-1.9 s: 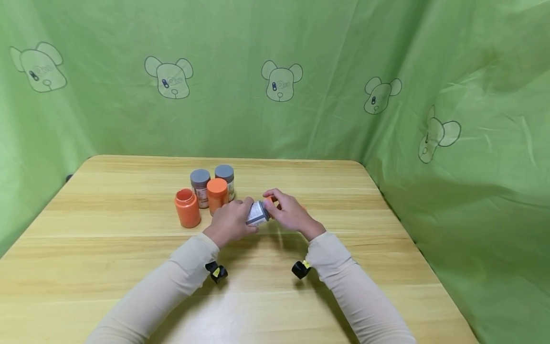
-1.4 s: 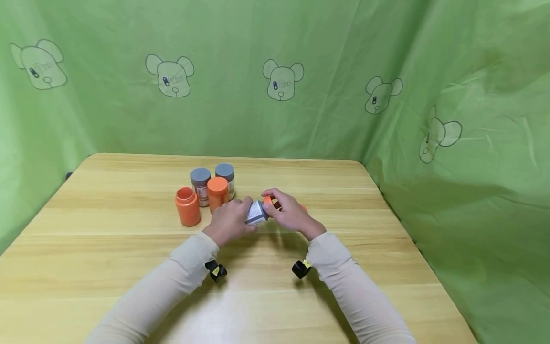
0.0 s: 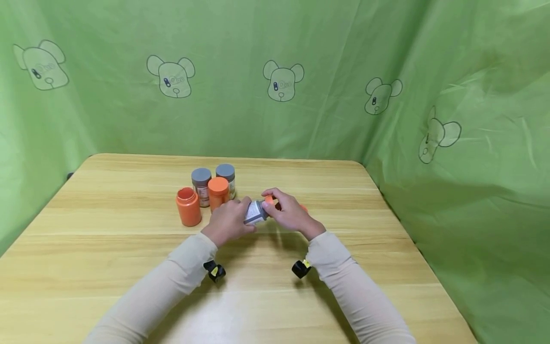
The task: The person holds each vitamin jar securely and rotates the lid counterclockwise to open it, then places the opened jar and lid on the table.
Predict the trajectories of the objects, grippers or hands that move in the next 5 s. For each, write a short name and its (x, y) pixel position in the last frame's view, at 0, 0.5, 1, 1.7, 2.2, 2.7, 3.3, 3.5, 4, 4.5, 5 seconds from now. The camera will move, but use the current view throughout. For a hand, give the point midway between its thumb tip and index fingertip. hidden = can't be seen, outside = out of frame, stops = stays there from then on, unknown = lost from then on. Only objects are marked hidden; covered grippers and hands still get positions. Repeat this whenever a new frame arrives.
grey vitamin jar with white label: (253, 212) (247, 212) (236, 213) (224, 212) (221, 218) (217, 218) (211, 208) stops
small orange lid of grey jar: (269, 201) (278, 199) (288, 204) (284, 202) (286, 199) (285, 198) (289, 199) (289, 199) (289, 199) (289, 199) hidden
orange vitamin jar: (219, 196) (219, 196) (219, 196) (219, 196) (219, 196) (219, 196) (222, 197) (221, 196) (227, 201) (257, 213) (262, 208)
orange lid of orange jar: (218, 184) (218, 184) (218, 184) (218, 184) (218, 184) (218, 184) (220, 186) (220, 184) (227, 188) (261, 199) (275, 198)
left hand: (267, 216) (259, 218) (250, 215) (241, 213) (241, 209) (232, 204) (239, 191) (237, 188) (239, 185) (253, 192) (276, 205)
right hand: (275, 199) (283, 197) (295, 204) (299, 206) (300, 203) (294, 196) (239, 191) (234, 192) (239, 192) (268, 196) (279, 196)

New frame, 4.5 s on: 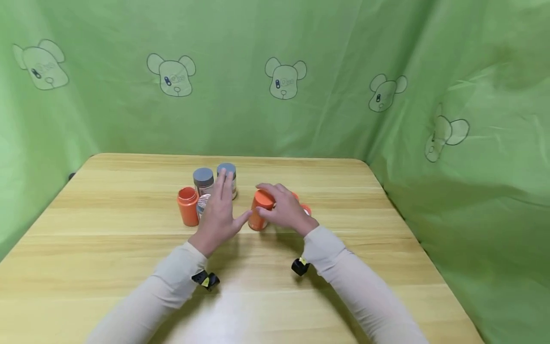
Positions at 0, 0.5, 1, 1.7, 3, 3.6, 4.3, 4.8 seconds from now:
orange lid of orange jar: (264, 199) (278, 198) stops
left hand: (256, 192) (278, 205) (278, 214) stops
right hand: (270, 196) (282, 196) stops

